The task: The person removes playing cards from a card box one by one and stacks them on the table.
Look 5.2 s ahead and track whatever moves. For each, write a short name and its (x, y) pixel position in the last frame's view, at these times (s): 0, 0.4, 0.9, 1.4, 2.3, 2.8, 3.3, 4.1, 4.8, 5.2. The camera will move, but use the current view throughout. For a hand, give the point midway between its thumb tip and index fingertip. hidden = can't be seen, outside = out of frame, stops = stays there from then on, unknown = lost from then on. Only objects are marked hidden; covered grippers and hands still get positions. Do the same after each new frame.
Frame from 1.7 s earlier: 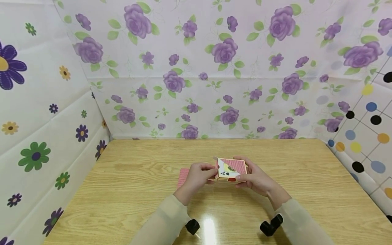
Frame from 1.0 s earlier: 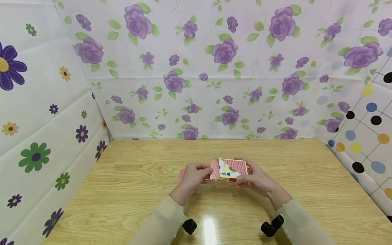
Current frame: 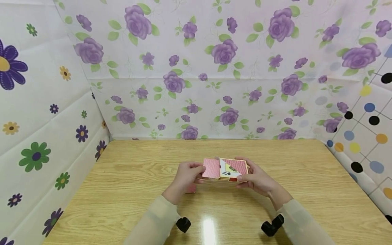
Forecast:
red-backed playing card: (212, 168) (211, 168) (207, 165) (202, 165) (189, 168) (186, 173) (186, 175) (187, 177) stops
left hand: (203, 165) (199, 164) (194, 161) (188, 159) (179, 159) (181, 161) (185, 164) (187, 167) stops

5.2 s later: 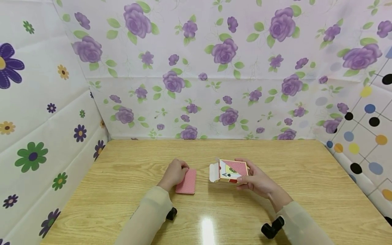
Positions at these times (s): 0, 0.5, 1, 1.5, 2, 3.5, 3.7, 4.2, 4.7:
left hand: (186, 168) (186, 164) (187, 160) (193, 162) (200, 162) (215, 168) (215, 169) (214, 170) (211, 169)

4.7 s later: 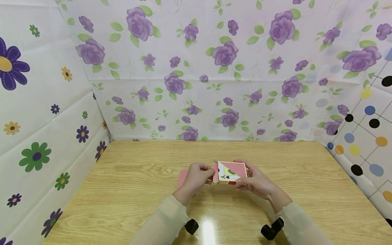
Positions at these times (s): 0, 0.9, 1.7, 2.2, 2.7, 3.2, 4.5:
red-backed playing card: (216, 172) (213, 172) (210, 170) (206, 169) (201, 169) (192, 171) (185, 179)
left hand: (212, 170) (207, 166) (201, 165) (195, 161) (190, 159) (185, 157) (187, 165)

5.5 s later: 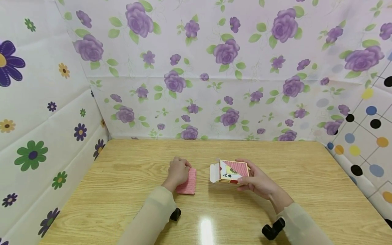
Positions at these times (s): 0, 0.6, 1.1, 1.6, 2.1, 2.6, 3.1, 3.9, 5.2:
left hand: (188, 167) (189, 168) (188, 165) (188, 162) (194, 162) (204, 163) (208, 166) (212, 169) (214, 170)

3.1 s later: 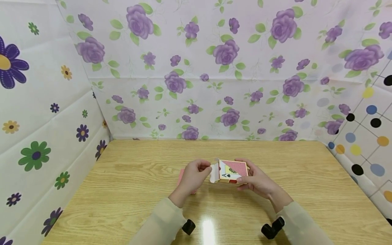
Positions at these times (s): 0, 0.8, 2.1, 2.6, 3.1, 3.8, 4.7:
red-backed playing card: hidden hidden (216, 170) (215, 172) (213, 172) (210, 170) (206, 170)
left hand: (209, 165) (212, 168) (214, 170) (211, 170) (207, 169) (201, 167) (193, 165)

